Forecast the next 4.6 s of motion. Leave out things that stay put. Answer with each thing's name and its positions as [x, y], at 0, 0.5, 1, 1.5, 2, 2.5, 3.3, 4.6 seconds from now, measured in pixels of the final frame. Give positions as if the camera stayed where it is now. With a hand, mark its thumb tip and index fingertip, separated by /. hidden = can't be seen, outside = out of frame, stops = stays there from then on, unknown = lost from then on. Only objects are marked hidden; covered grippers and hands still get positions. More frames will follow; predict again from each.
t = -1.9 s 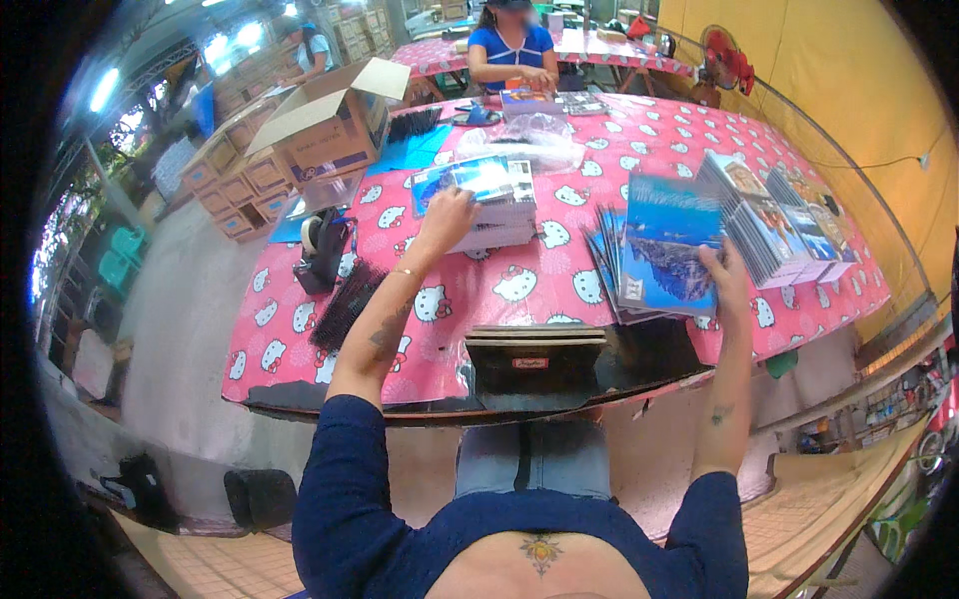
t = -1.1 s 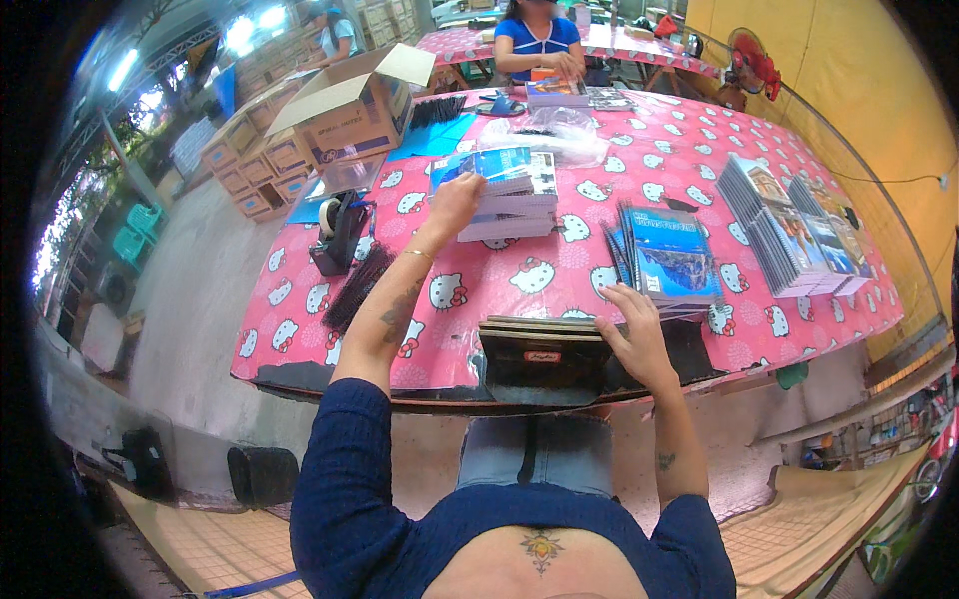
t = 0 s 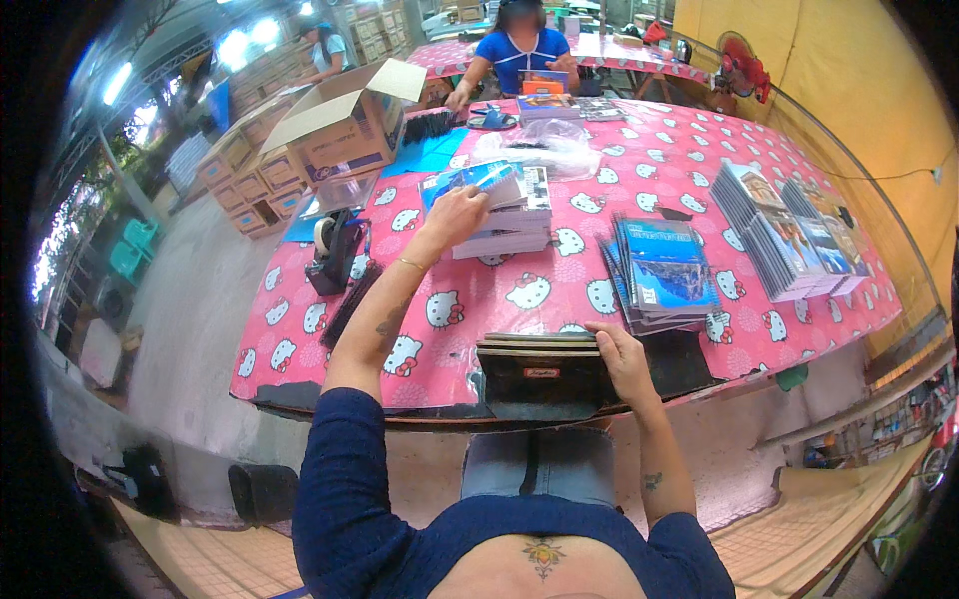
blue travel-cover notebook: [477, 183] [480, 184] [601, 236] [646, 314] [651, 323] [657, 316] [597, 333] [548, 341]
left hand: [479, 207]/[483, 202] [485, 204]/[477, 199] [571, 221]/[588, 196] [624, 309]/[653, 280] [623, 315]/[650, 286] [626, 314]/[656, 284] [576, 347]/[595, 309] [410, 291]/[400, 279]
right hand: [601, 335]/[592, 327] [600, 335]/[591, 327] [619, 325]/[668, 274] [622, 340]/[629, 319] [613, 342]/[626, 317] [620, 345]/[631, 320] [610, 350]/[620, 313] [553, 366]/[563, 330]

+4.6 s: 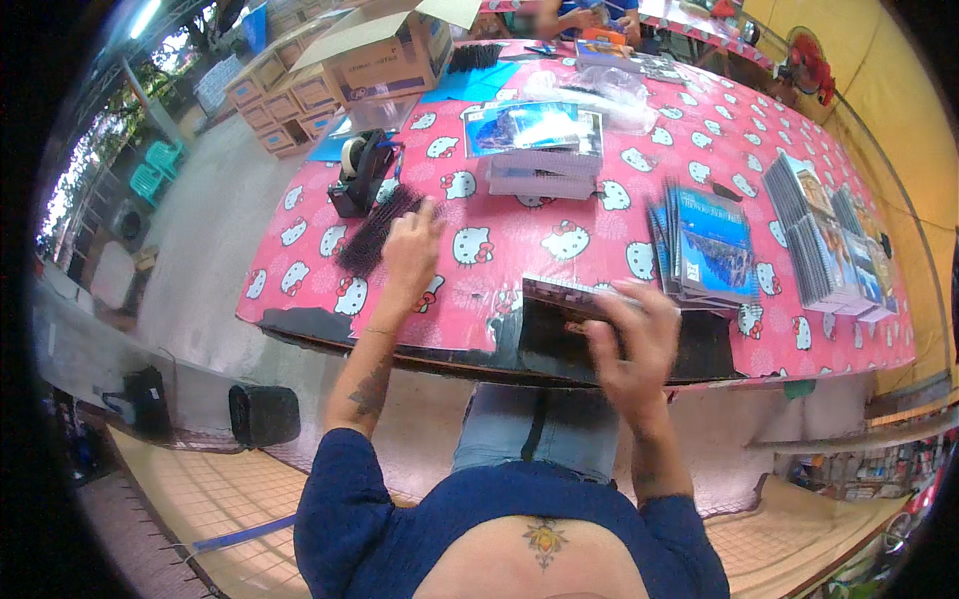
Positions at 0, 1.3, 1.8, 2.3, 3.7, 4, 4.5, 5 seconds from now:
blue travel-cover notebook: [587, 301] [555, 291] [572, 291] [578, 299] [567, 292] [559, 294] [546, 286] [549, 287]
black spiral binding coil: hidden [495, 274] [518, 271] [521, 280] [548, 277] [548, 281] [562, 281] [556, 282]
left hand: [440, 221]/[431, 207] [557, 309]/[539, 244] [560, 301]/[539, 238] [575, 297]/[560, 234] [593, 376]/[618, 321] [602, 378]/[622, 318] [614, 353]/[622, 298] [621, 322]/[625, 308]
right hand: [587, 329]/[606, 292] [565, 291]/[564, 281] [595, 306]/[585, 280] [596, 304]/[594, 263] [615, 326]/[611, 306] [610, 323]/[606, 306] [623, 328]/[622, 305] [638, 312]/[641, 310]

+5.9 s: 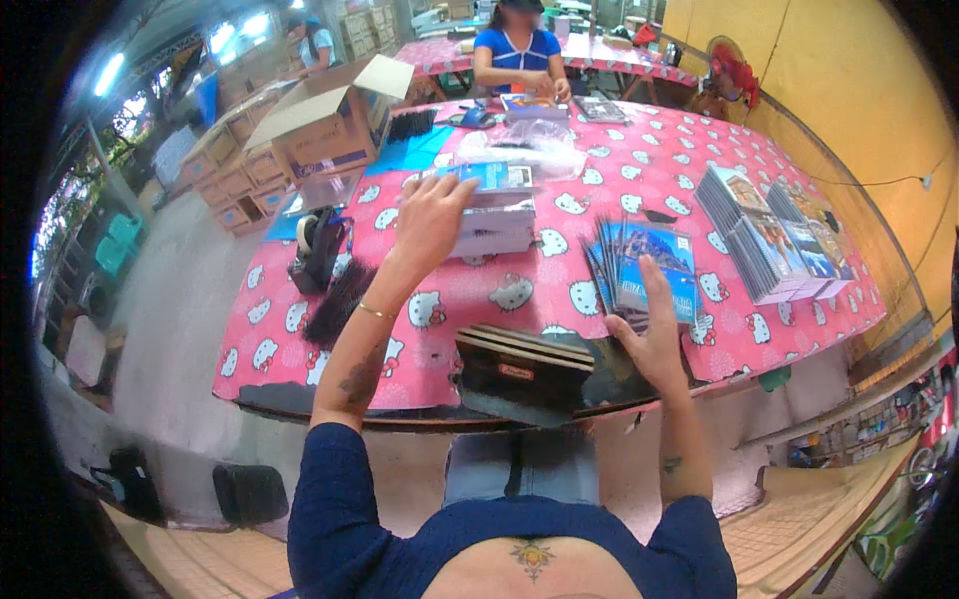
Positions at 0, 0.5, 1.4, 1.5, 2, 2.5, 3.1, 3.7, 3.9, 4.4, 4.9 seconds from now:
blue travel-cover notebook: [477, 180] [586, 332] [513, 340] [513, 340] [513, 340] [527, 339] [536, 342] [526, 343] [542, 340] stops
black spiral binding coil: hidden hidden hidden hidden [341, 300] [376, 297] [405, 333] [417, 349] [419, 345] [418, 340] [416, 335]
left hand: [463, 199]/[478, 179] [570, 318]/[599, 295] [372, 316]/[365, 299] [371, 312]/[365, 299] [358, 294]/[351, 290] [388, 294]/[382, 273] [421, 335]/[419, 319] [453, 349]/[451, 330] [465, 348]/[457, 328] [458, 338]/[457, 327] [455, 332]/[450, 318]
right hand: [603, 320]/[641, 260] [583, 369]/[590, 344] [571, 567]/[527, 573] [563, 549]/[536, 547] [487, 406]/[471, 382] [488, 329]/[488, 317] [624, 579]/[537, 565] [499, 368]/[491, 338] [487, 335]/[488, 324] stops

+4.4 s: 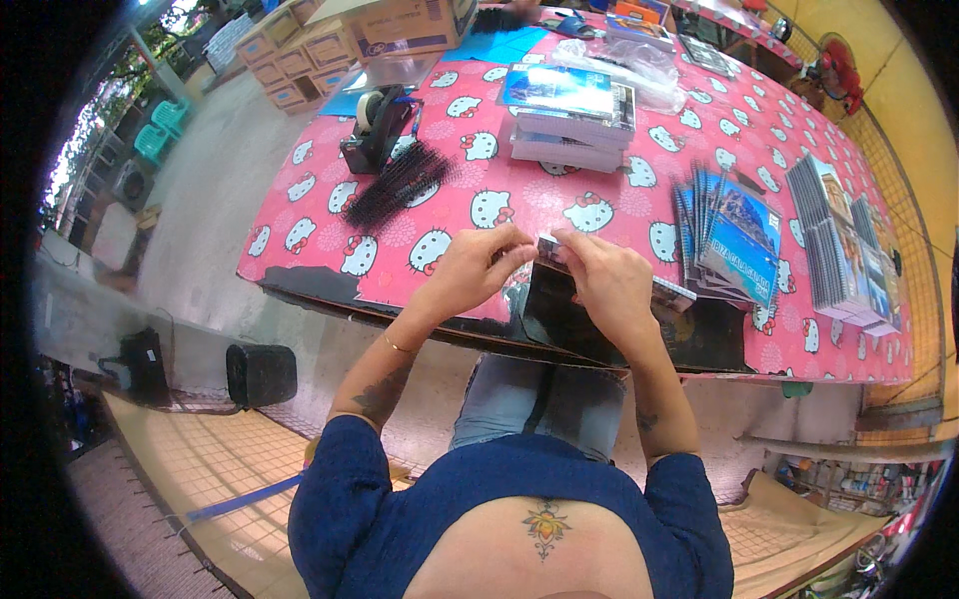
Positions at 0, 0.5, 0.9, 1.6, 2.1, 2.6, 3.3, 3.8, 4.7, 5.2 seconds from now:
blue travel-cover notebook: [611, 273] [613, 270] [598, 268] [600, 270] [583, 267] [590, 267] [596, 266] [608, 278] [564, 259] [564, 265]
black spiral binding coil: [482, 244] [482, 237] [487, 234] [489, 230] [501, 239] [489, 231] [514, 229] [533, 242] [562, 244] [565, 251]
left hand: [530, 251]/[530, 238] [527, 243]/[525, 227] [556, 261]/[555, 206] [547, 237]/[537, 226] [563, 290]/[539, 220] [570, 279]/[554, 207] [581, 319]/[592, 256] [597, 304]/[604, 240] [609, 335]/[627, 268] [629, 298]/[640, 273]
right hand: [564, 251]/[562, 237] [562, 253]/[563, 243] [582, 262]/[583, 243] [586, 273]/[588, 254] [593, 268]/[592, 248] [606, 272]/[606, 257] [607, 281]/[610, 252] [637, 293]/[657, 263] [620, 298]/[620, 289] [636, 304]/[634, 285]

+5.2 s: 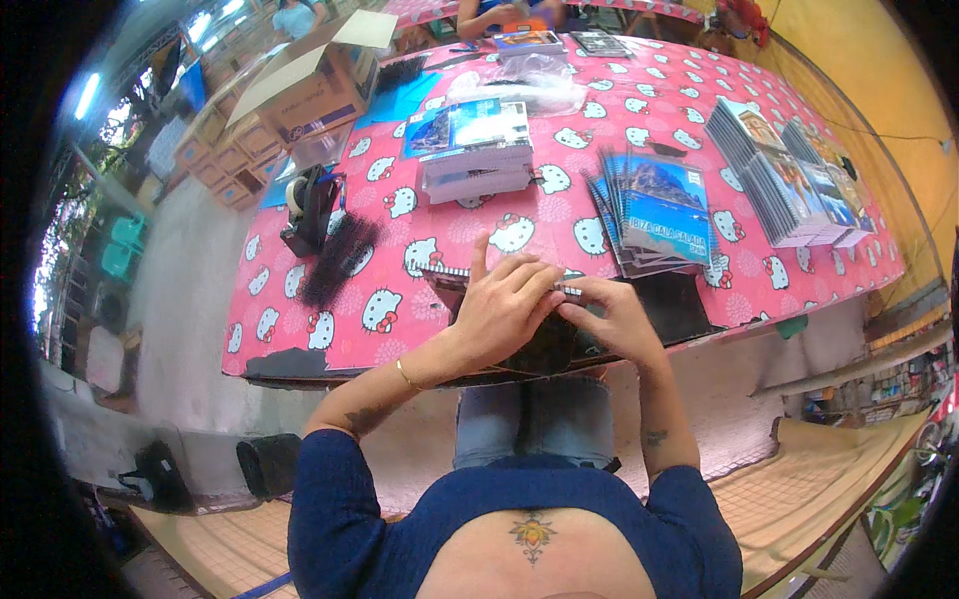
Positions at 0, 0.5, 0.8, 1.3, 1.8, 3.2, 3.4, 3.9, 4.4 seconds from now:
blue travel-cover notebook: [489, 289] [497, 288] [587, 208] [661, 201] stops
blue travel-cover notebook: [453, 127] [453, 127] [453, 127] [446, 135] [553, 258] [527, 280] [526, 279] [517, 282] [516, 283]
black spiral binding coil: [482, 277] [482, 278] [547, 241] [621, 200] hidden hidden hidden hidden hidden
black spiral binding coil: hidden hidden hidden hidden hidden [346, 248] [362, 256] [396, 289] [401, 291]
left hand: [556, 301]/[559, 274] [550, 306]/[552, 288] [522, 264]/[532, 229] [435, 169]/[446, 152] [523, 243]/[547, 200] [367, 254]/[356, 246] [371, 258]/[362, 246] [429, 281]/[426, 254] [439, 281]/[438, 272]
right hand: [567, 304]/[561, 287] [573, 290]/[579, 281] [578, 328]/[605, 275] [687, 209]/[715, 184] [593, 297]/[601, 263] [556, 299]/[575, 256] [562, 294]/[586, 253] [469, 273]/[469, 264] [467, 274]/[465, 266]

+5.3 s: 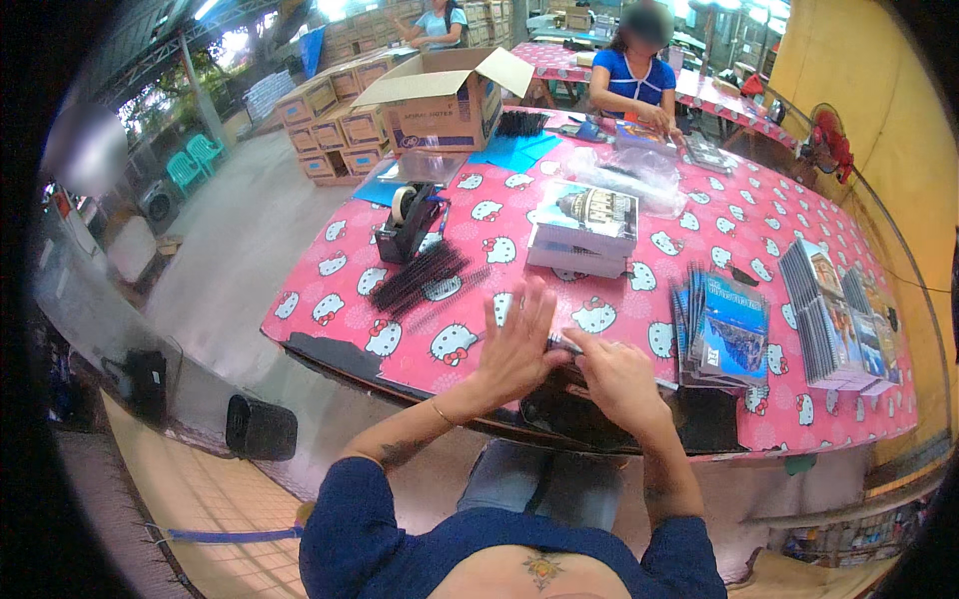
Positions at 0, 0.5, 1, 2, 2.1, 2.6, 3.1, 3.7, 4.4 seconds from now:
blue travel-cover notebook: [577, 350] [587, 361] [589, 356] [602, 370] [586, 357] [570, 351] [572, 353] [573, 358] [735, 326]
black spiral binding coil: [494, 331] [515, 332] [519, 333] [569, 352] [569, 343] [570, 340] [571, 342] [567, 349] [700, 312]
left hand: [562, 382]/[544, 324] [576, 391]/[572, 331] [593, 395]/[598, 338] [607, 396]/[619, 338] [601, 423]/[622, 369] [608, 411]/[625, 352] [627, 377]/[634, 357] [605, 381]/[610, 364] [672, 327]/[699, 329]
right hand: [581, 358]/[576, 338] [605, 371]/[598, 351] [605, 377]/[608, 342] [621, 389]/[623, 368] [619, 388]/[619, 370] [611, 384]/[610, 371] [646, 382]/[643, 369] [630, 370]/[638, 363] [669, 475]/[670, 478]

